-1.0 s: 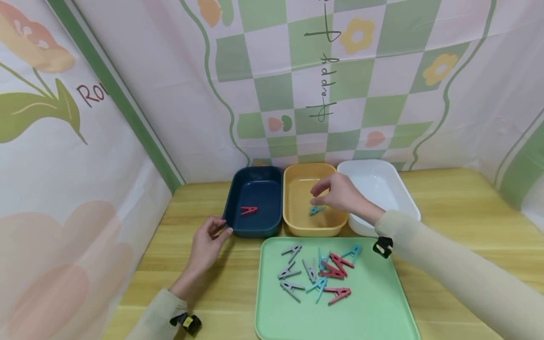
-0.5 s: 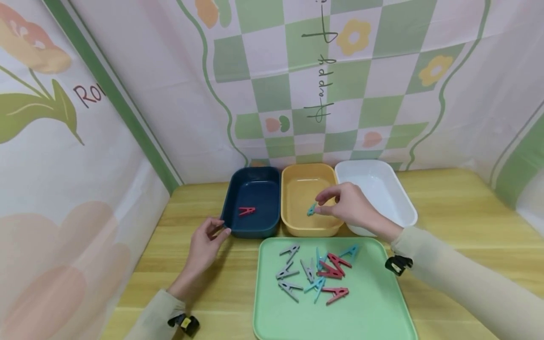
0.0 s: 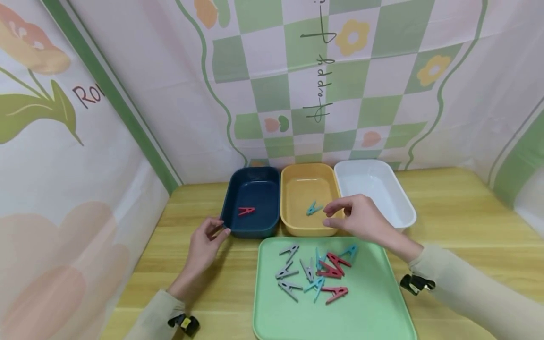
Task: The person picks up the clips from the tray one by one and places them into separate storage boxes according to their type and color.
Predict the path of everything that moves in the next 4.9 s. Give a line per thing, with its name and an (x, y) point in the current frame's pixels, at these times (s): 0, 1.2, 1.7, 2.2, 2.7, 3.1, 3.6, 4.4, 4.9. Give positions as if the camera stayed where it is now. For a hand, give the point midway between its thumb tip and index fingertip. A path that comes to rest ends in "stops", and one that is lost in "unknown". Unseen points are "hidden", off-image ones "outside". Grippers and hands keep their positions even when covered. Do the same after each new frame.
red clothespin: (337, 294) (337, 294) (337, 294) (337, 294) (336, 293) (337, 292) (344, 290) (345, 286) (345, 279)
right hand: (335, 218) (357, 253) (356, 273) (355, 286) (353, 292) (354, 293) (362, 291) (359, 290) (359, 283)

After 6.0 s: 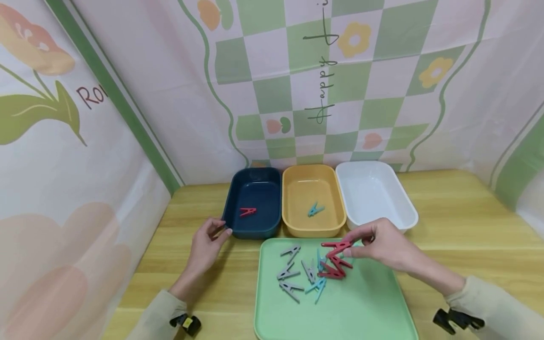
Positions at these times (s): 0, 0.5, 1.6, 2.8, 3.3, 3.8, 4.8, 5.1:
red clothespin: (339, 247) (333, 232) (319, 217) (267, 195) (256, 191) (245, 196) (239, 206) (240, 210)
right hand: (354, 250) (348, 234) (334, 220) (284, 196) (273, 191) (262, 196) (255, 206) (255, 210)

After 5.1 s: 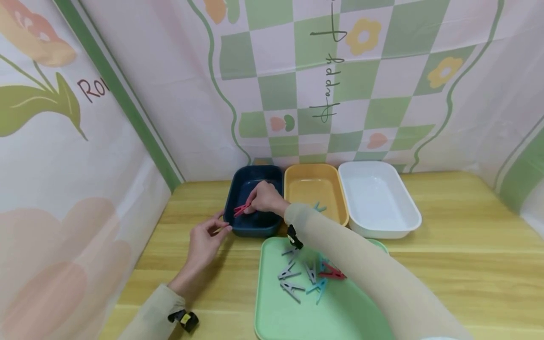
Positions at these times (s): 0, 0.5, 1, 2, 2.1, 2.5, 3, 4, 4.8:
red clothespin: (241, 209) (248, 218) stops
right hand: (257, 208) (257, 198) (265, 203) (326, 243) (330, 245) (339, 252) (344, 259) (358, 269) (369, 255)

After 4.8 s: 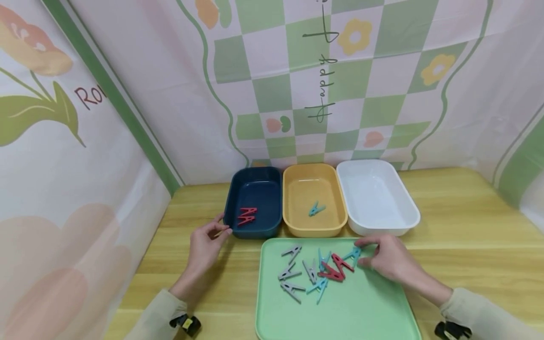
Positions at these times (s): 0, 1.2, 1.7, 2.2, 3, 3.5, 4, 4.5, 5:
light blue clothespin: (354, 255) (356, 268) (357, 270) (359, 263) (348, 242) (343, 225) (332, 204) (318, 191) (307, 190)
right hand: (367, 254) (372, 266) (373, 269) (374, 265) (364, 243) (359, 227) (349, 206) (333, 191) (322, 189)

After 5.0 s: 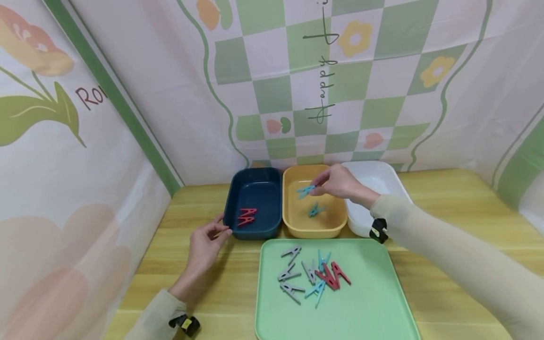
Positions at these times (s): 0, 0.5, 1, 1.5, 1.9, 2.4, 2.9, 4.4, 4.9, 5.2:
light blue clothespin: (307, 191) (300, 195) (299, 199) (301, 205) stops
right hand: (322, 190) (315, 194) (316, 199) (316, 192) (319, 194) (325, 216) (341, 240) (355, 279) (363, 270) (360, 274)

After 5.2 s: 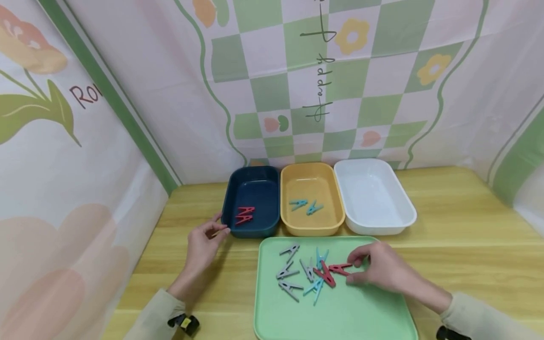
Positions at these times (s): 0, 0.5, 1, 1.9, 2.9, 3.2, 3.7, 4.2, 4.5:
red clothespin: (339, 269) (339, 266) (339, 265) (341, 261) (338, 247) (333, 240) (317, 225) (296, 211) (285, 206)
right hand: (358, 272) (358, 270) (358, 268) (359, 264) (357, 249) (353, 242) (337, 225) (315, 211) (302, 207)

